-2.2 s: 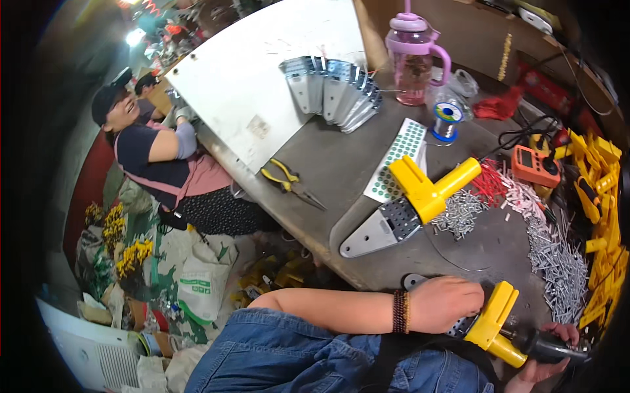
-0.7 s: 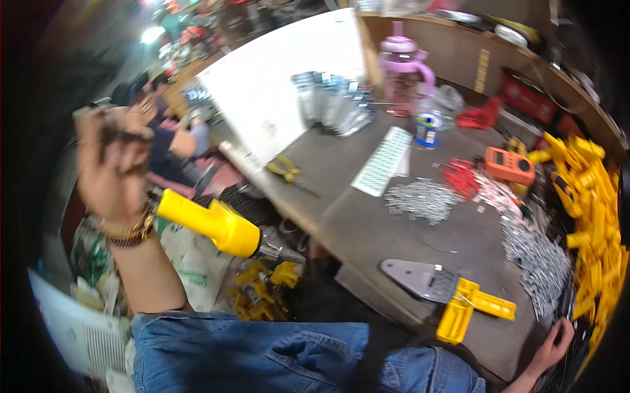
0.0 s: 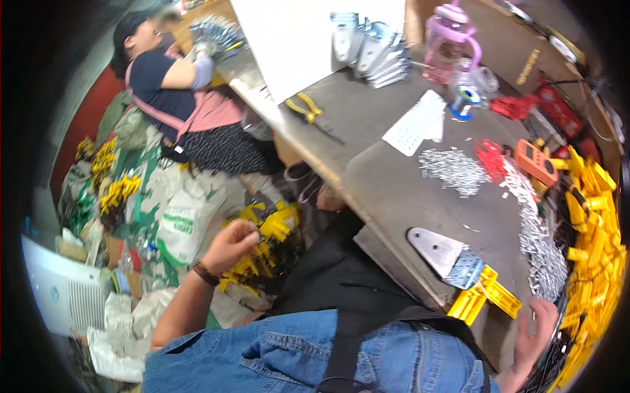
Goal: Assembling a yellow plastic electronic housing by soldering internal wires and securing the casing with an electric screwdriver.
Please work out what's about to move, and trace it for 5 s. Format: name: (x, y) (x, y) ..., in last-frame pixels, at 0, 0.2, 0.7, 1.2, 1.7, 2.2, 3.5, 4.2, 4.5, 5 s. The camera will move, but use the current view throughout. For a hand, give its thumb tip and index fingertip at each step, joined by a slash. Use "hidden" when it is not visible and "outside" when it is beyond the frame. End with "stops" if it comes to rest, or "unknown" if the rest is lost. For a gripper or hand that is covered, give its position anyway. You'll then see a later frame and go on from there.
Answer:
open yellow housing with metal plate: (478, 275) (475, 276) (463, 271) (483, 290) (483, 290) (468, 276) (460, 255) stops
sheet of green stickers: (413, 122) (413, 122) (400, 98) (463, 245) (448, 226) (453, 115) (440, 105) stops
black power cord: hidden hidden hidden hidden hidden hidden hidden hidden (579, 324) (537, 328)
left hand: (257, 242)/(255, 238) (339, 168)/(336, 163) (387, 110)/(386, 100) (451, 198)/(471, 191) (482, 262)/(482, 265) (441, 285)/(483, 251) (447, 292)/(494, 268) (444, 268)/(473, 222) (527, 355)/(542, 330) (476, 317)/(480, 308)
right hand: (524, 319)/(535, 304) (488, 310)/(504, 284) (485, 306)/(504, 285) (512, 283)/(522, 268) (494, 282)/(501, 275) (448, 333)/(452, 328) unknown

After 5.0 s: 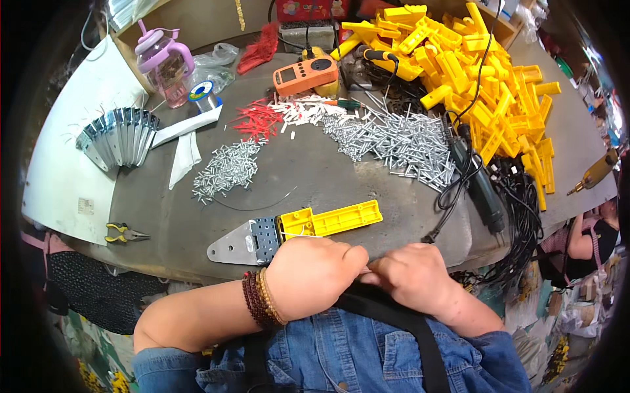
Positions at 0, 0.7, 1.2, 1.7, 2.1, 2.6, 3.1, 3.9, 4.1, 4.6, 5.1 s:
black power cord: (445, 211) (447, 210) (446, 211) (451, 207) (452, 205) (451, 207) (448, 208) (435, 201) (433, 200) stops
white insulating sleeves: hidden hidden (294, 138) (315, 192) (349, 234) (348, 240) (342, 246) (356, 262) (347, 263) (353, 271) (354, 253)
left hand: (355, 271)/(350, 261) (291, 134)/(281, 128) (279, 160)/(286, 156) (310, 188)/(309, 186) (344, 237)/(345, 224) (339, 237)/(344, 229) (342, 245)/(346, 239) (343, 267)/(344, 256) (347, 272)/(348, 260) (342, 278)/(348, 267) (343, 263)/(338, 241)
right hand: (371, 281)/(378, 265) (371, 266)/(373, 262) (369, 264)/(371, 259) (375, 247)/(370, 235) (371, 245)/(368, 234) (378, 256)/(375, 245) (369, 259)/(374, 254) (364, 277)/(358, 241) (367, 283)/(358, 246) (360, 284)/(343, 234) (363, 274)/(355, 242)

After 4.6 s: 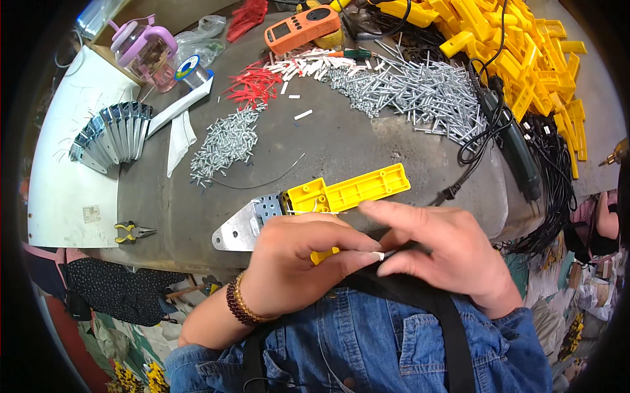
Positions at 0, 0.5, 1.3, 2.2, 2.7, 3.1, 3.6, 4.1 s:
open yellow housing with metal plate: (295, 202) (295, 202) (295, 202) (295, 202) (322, 222) (322, 223) (316, 212) (314, 205)
black power cord: (471, 165) (467, 162) (475, 165) (478, 149) (467, 156) (466, 160) (455, 156) (440, 156)
white insulating sleeves: (377, 256) (377, 232) (384, 217) (411, 201) (414, 195) (412, 208) (367, 234) (389, 215)
red indicator light with leads: hidden hidden hidden (364, 142) (358, 163) (361, 171) (351, 198) (342, 225)
left hand: (364, 265)/(370, 251) (364, 247)/(356, 221) (224, 104)/(220, 102) (363, 186)/(355, 187) (317, 232)/(311, 216) (315, 239)/(311, 231) (322, 240)/(321, 243) (328, 232)/(328, 228)
right hand: (385, 271)/(361, 213) (389, 258)/(378, 219) (380, 230)/(384, 235) (378, 215)/(377, 209) (391, 209)/(390, 209) (386, 218)/(386, 218) (357, 245)/(354, 232) (369, 228)/(375, 221)

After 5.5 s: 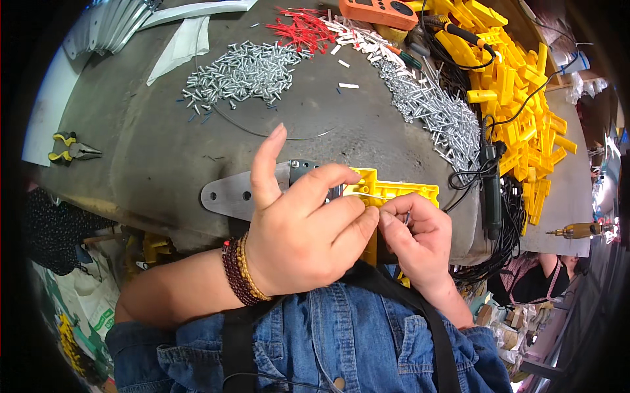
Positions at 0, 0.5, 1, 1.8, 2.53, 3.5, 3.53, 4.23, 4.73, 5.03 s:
open yellow housing with metal plate: (360, 187) (360, 183) (366, 187) (362, 196) (364, 214) (369, 225) (370, 225) (374, 226) (365, 231) (354, 175)
black power cord: (463, 184) (468, 183) (460, 181) (463, 184) (476, 177) (466, 177) (466, 177) (466, 172) (464, 178) (468, 178)
white insulating sleeves: hidden (412, 201) (413, 237) (420, 237) (428, 238) hidden hidden hidden hidden hidden
left hand: (360, 223)/(365, 217) (350, 221)/(360, 219) (347, 230)/(360, 226) (351, 237)/(357, 230) (353, 201)/(363, 192) (360, 203)/(378, 186) (359, 204)/(378, 186) (363, 213)/(372, 203) (367, 217)/(367, 210) (355, 206)/(354, 201)
right hand: (381, 218)/(380, 219) (386, 224)/(397, 222) (380, 242)/(381, 231) (387, 235)/(388, 228) (421, 230)/(432, 217) (394, 201)/(390, 202) (393, 202)/(390, 203) (396, 212)/(402, 206) (390, 223)/(397, 213) (376, 212)/(384, 208)

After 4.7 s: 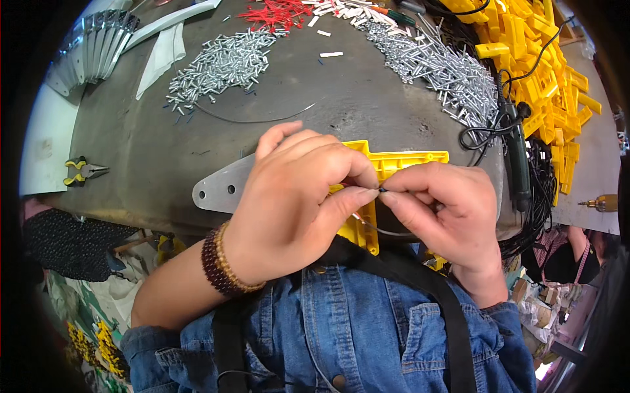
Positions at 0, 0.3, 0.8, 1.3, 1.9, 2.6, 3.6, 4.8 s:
open yellow housing with metal plate: (359, 211) (341, 146) (259, 174) stops
black power cord: (477, 141) (480, 144) (438, 168) stops
strand of solder wire: (251, 122) (251, 122) (267, 132) (282, 143) (313, 170) (315, 165) (311, 186) (133, 145)
black and yellow soldering iron: outside outside outside (517, 17) (420, 66) (420, 62) (397, 79) outside
left hand: (359, 196)/(358, 188) (344, 184)/(341, 180) (295, 119)/(285, 93) (273, 145)/(264, 140) (279, 176)/(270, 169) (285, 174)/(278, 168) (273, 209)/(278, 200) unknown
right hand: (387, 201)/(393, 189) (372, 189)/(379, 184) (504, 20)/(502, 13) (554, 23)/(545, 14) (460, 18)/(441, 19) (463, 17)/(443, 19) (430, 22)/(412, 29) (515, 5)/(515, 2)

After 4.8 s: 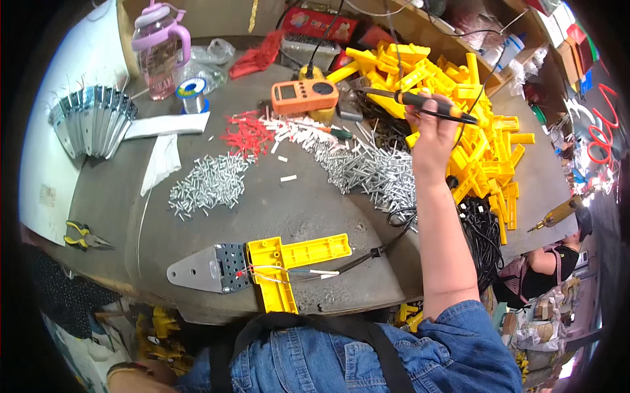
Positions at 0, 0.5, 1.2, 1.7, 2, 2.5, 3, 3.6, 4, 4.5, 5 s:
open yellow housing with metal plate: (252, 265) (252, 265) (252, 265) (248, 273) (267, 274) (264, 261) (252, 260) (261, 273) (256, 276) (261, 274) (266, 273)
black power cord: (396, 234) (396, 234) (416, 221) (416, 210) (420, 210) (417, 211) stops
white insulating sleeves: (325, 274) (325, 274) (326, 270) (321, 254) (324, 255) (309, 244) (278, 253) (278, 255) (272, 264) (279, 266) (284, 264)
black and yellow soldering iron: (413, 100) (386, 91) stops
right hand: (429, 102)/(431, 95) (402, 114)/(407, 97) (342, 279)/(346, 263) (332, 255)/(334, 244) (335, 255)/(339, 247) (318, 249)/(320, 240) (298, 257)/(296, 246) (302, 248)/(308, 238) (302, 253)/(311, 247) (310, 257)/(317, 249) (314, 251)/(318, 245)

